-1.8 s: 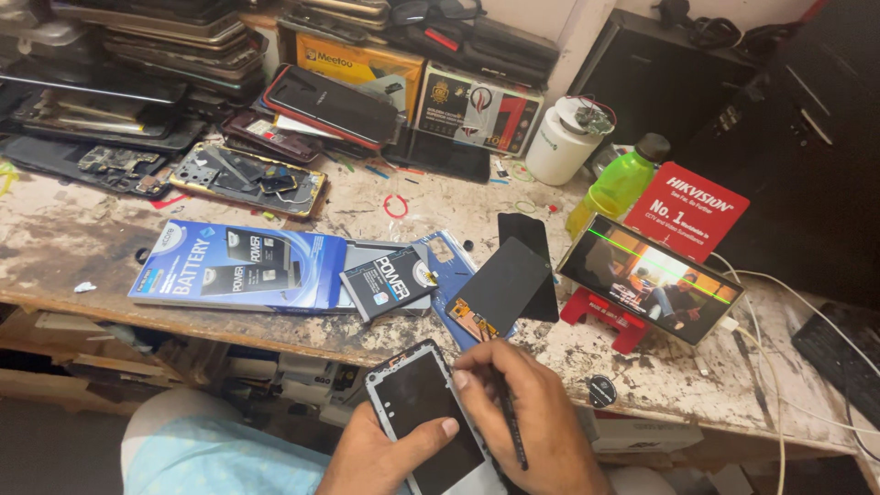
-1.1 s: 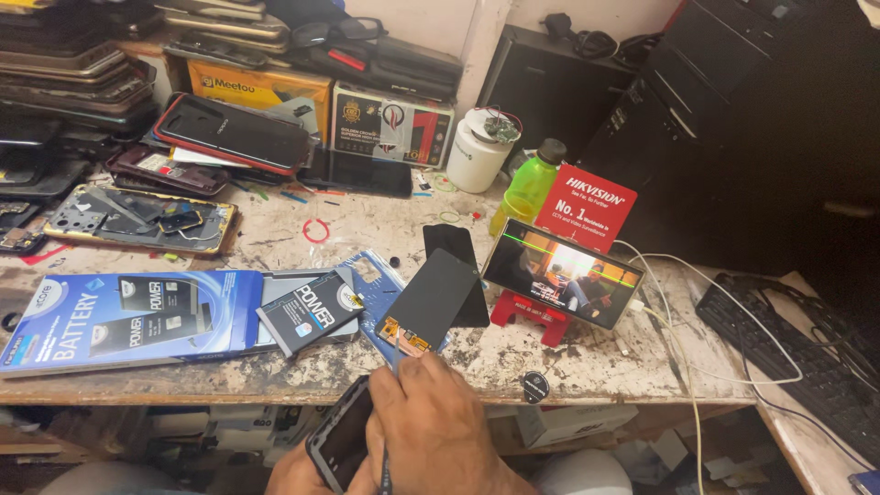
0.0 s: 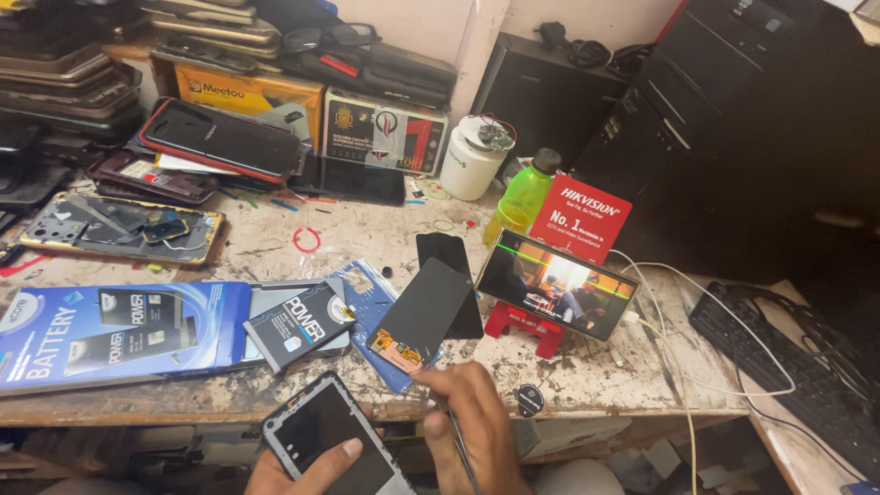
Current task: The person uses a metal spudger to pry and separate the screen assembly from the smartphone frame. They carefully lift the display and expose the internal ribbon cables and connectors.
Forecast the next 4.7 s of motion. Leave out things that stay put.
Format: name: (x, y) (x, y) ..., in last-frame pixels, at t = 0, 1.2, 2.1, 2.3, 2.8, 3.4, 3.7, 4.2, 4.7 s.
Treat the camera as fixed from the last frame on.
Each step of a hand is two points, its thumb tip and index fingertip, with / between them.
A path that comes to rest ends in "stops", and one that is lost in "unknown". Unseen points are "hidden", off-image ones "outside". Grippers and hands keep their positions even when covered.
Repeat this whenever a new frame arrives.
opened smartphone frame: (333, 444) (330, 436) (361, 451) stops
black metal tweezers (spudger): (461, 447) hidden hidden hidden (433, 483) (430, 479) (433, 479) (423, 471) (417, 465)
left hand: (350, 447)/(350, 410) (352, 444)/(341, 404) (374, 438)/(379, 419) (375, 441)/(380, 421) (371, 439)/(378, 421) (371, 440)/(378, 425) (370, 440)/(375, 424) (371, 439)/(377, 418) (374, 446)/(380, 412)
right hand: (428, 408)/(423, 378) (437, 420)/(446, 388) (399, 453)/(392, 435) (396, 449)/(392, 433) (394, 446)/(392, 434) (392, 442)/(390, 428) (395, 441)/(394, 432) (384, 429)/(383, 417) (379, 426)/(378, 411)

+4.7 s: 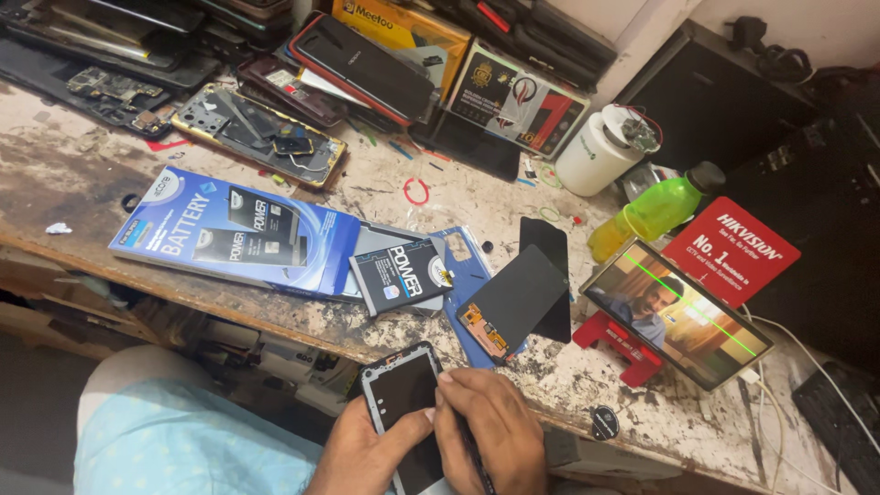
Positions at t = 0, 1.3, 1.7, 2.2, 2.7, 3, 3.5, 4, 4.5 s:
opened smartphone frame: (411, 422) (414, 421) (413, 421) (409, 422) (422, 451) (419, 445) (388, 438) (395, 448) (390, 443)
black metal tweezers (spudger): (477, 458) (478, 437) (486, 437) (501, 430) (511, 437) (528, 430) (546, 452) (526, 452) (520, 453)
left hand: (428, 419)/(438, 387) (429, 419)/(440, 391) (426, 420)/(438, 386) (418, 419)/(423, 383) (430, 434)/(439, 402) (425, 434)/(435, 405) (412, 466)/(416, 392) (434, 476)/(438, 404) (423, 478)/(440, 409)
right hand: (444, 404)/(450, 391) (450, 398)/(457, 386) (448, 384)/(453, 373) (443, 386)/(447, 372) (456, 403)/(459, 385) (481, 401)/(485, 382) (525, 433)/(509, 431) (512, 435)/(497, 439) (499, 435)/(487, 441)

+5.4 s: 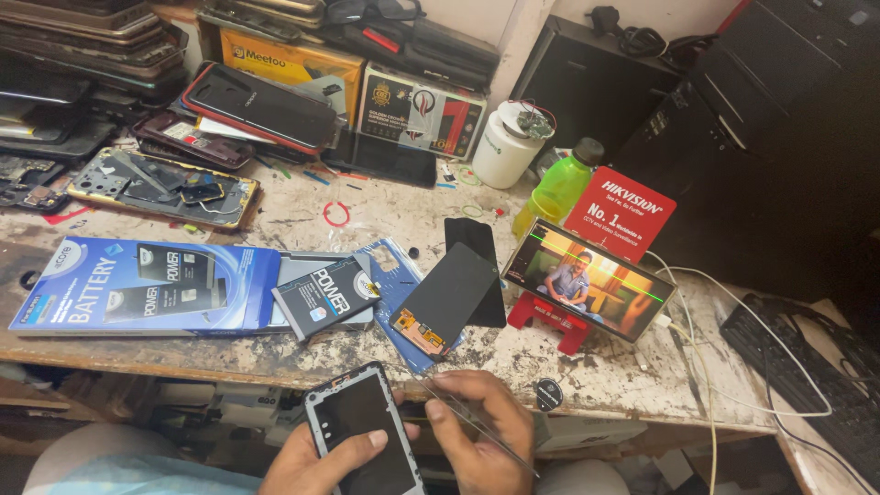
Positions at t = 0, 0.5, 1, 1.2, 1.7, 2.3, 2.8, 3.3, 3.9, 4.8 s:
opened smartphone frame: (363, 436) (359, 426) (367, 450) (365, 470) outside outside outside outside outside (366, 490)
black metal tweezers (spudger): (478, 425) (462, 415) (489, 425) (467, 446) (474, 471) (483, 469) (484, 471) (496, 463) (500, 453) (466, 470)
left hand: (377, 439)/(392, 393) (371, 415)/(384, 390) (364, 444)/(392, 399) (299, 422)/(393, 393) (302, 438)/(404, 403) (295, 452)/(408, 415) (295, 457)/(407, 417) (299, 457)/(410, 425) (294, 459)/(411, 418) (283, 451)/(389, 397)
right hand: (435, 406)/(442, 384) (423, 398)/(431, 377) (446, 411)/(448, 389) (439, 436)/(440, 417) (448, 451)/(450, 439) (448, 450)/(447, 445) (448, 450)/(446, 445) (454, 445)/(453, 438) (459, 440)/(457, 432) (413, 438)/(411, 432)

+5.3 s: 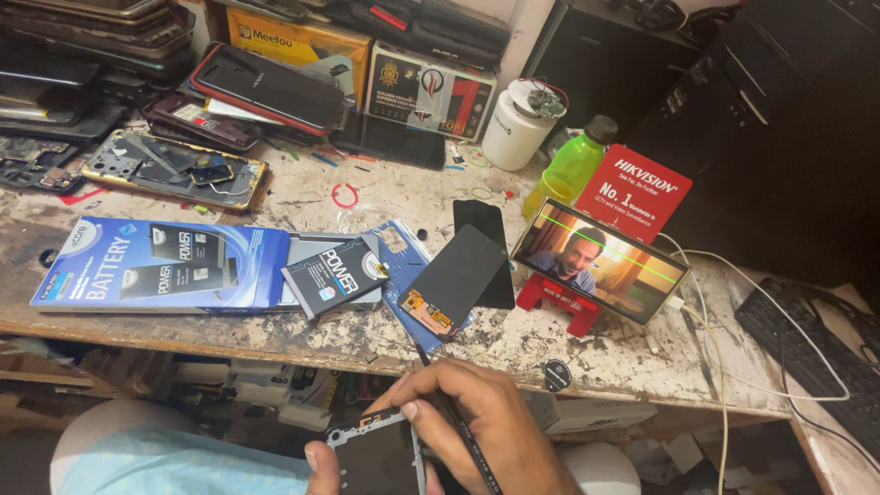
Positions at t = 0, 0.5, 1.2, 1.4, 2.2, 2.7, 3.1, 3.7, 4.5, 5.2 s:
opened smartphone frame: (378, 461) (378, 462) (385, 464) (385, 467) (385, 462) (381, 459) (381, 457) (361, 443) (351, 411) (354, 418)
black metal tweezers (spudger): (459, 424) (468, 425) (468, 425) (467, 427) (435, 407) (440, 418) (448, 420) (510, 405) (498, 387) (517, 394)
left hand: (305, 419)/(402, 376) (316, 418)/(411, 380) (323, 418)/(418, 385) (326, 420)/(420, 389) (323, 427)/(421, 398) (323, 424)/(421, 399) (319, 441)/(412, 401) (289, 424)/(393, 388) (286, 370)/(371, 336) (304, 388)/(372, 356)
right hand: (412, 410)/(397, 406) (408, 418)/(403, 412) (415, 420)/(408, 422) (409, 426)/(408, 430) (433, 463)/(419, 410) (413, 423)/(414, 411) (416, 418)/(423, 410) (472, 379)/(477, 385) (452, 368)/(468, 370) (500, 366)/(473, 350)

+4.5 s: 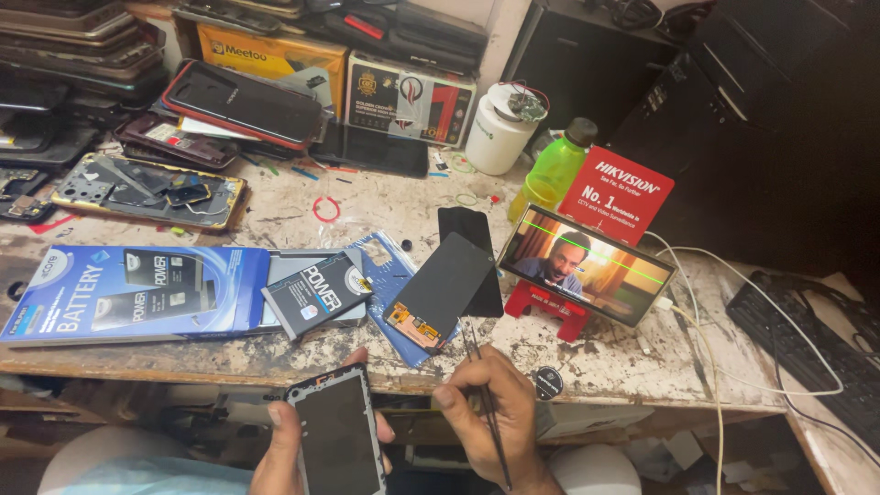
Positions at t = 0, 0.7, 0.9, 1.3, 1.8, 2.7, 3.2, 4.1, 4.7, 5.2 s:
opened smartphone frame: (337, 437) (341, 445) (351, 448) (359, 452) (360, 459) (364, 453) (457, 412) (445, 423) stops
black metal tweezers (spudger): (487, 406) (505, 413) (506, 417) (494, 430) (472, 469) hidden hidden hidden hidden hidden
left hand: (266, 399)/(357, 356) (285, 418)/(359, 376) (330, 424)/(355, 383) (293, 417)/(365, 375) (270, 421)/(369, 375) (282, 420)/(366, 378) (402, 441)/(383, 374) (366, 380)/(363, 365) (362, 385)/(364, 362) (372, 409)/(365, 364)
right hand: (439, 388)/(455, 389) (486, 385)/(459, 368) (488, 387)/(456, 363) (460, 400)/(469, 372) (433, 448)/(441, 406) outside/(403, 461) (514, 436)/(460, 404) (518, 430)/(442, 413) (511, 437)/(449, 402) (522, 427)/(443, 411)

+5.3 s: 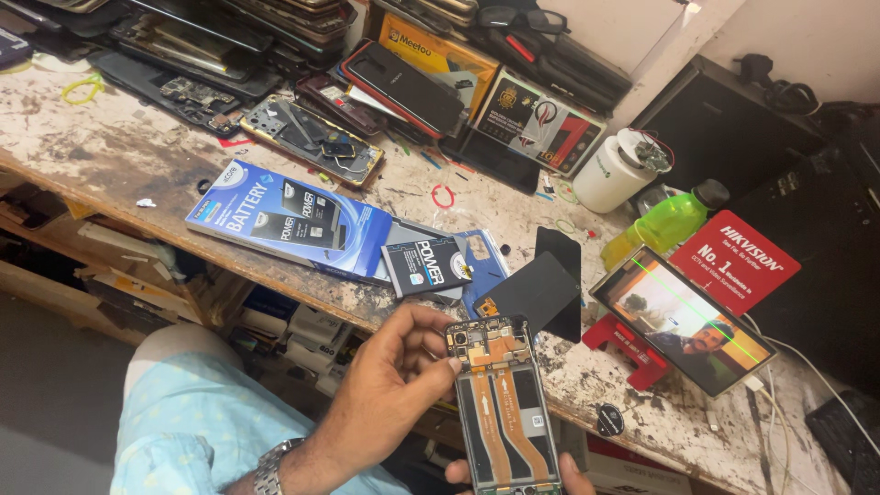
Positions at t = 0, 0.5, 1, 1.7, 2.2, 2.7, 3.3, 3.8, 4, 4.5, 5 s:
opened smartphone frame: (503, 408) (505, 403) (504, 403) (504, 403) (505, 403) (482, 412) (493, 433) (490, 435) (489, 435) (491, 434) (481, 436)
black metal tweezers (spudger): hidden hidden hidden hidden hidden (630, 428) (527, 445) (530, 445) (530, 446) (529, 447) (559, 446)
left hand: (454, 367)/(454, 332) (443, 366)/(453, 325) (461, 376)/(452, 328) (461, 377)/(454, 328) (460, 389)/(458, 322) (447, 405)/(452, 331) (461, 432)/(468, 366) (462, 437)/(465, 372) (461, 438)/(466, 376) (460, 436)/(467, 375) (444, 422)/(454, 361)
right hand: (568, 440)/(489, 403) (570, 432)/(498, 399) (567, 432)/(501, 398) (567, 437)/(507, 394) (569, 432)/(508, 390) (588, 449)/(576, 422) (473, 422)/(491, 402) (479, 428)/(492, 415) (481, 427)/(495, 417) (483, 428)/(494, 418) (509, 430)/(518, 417)

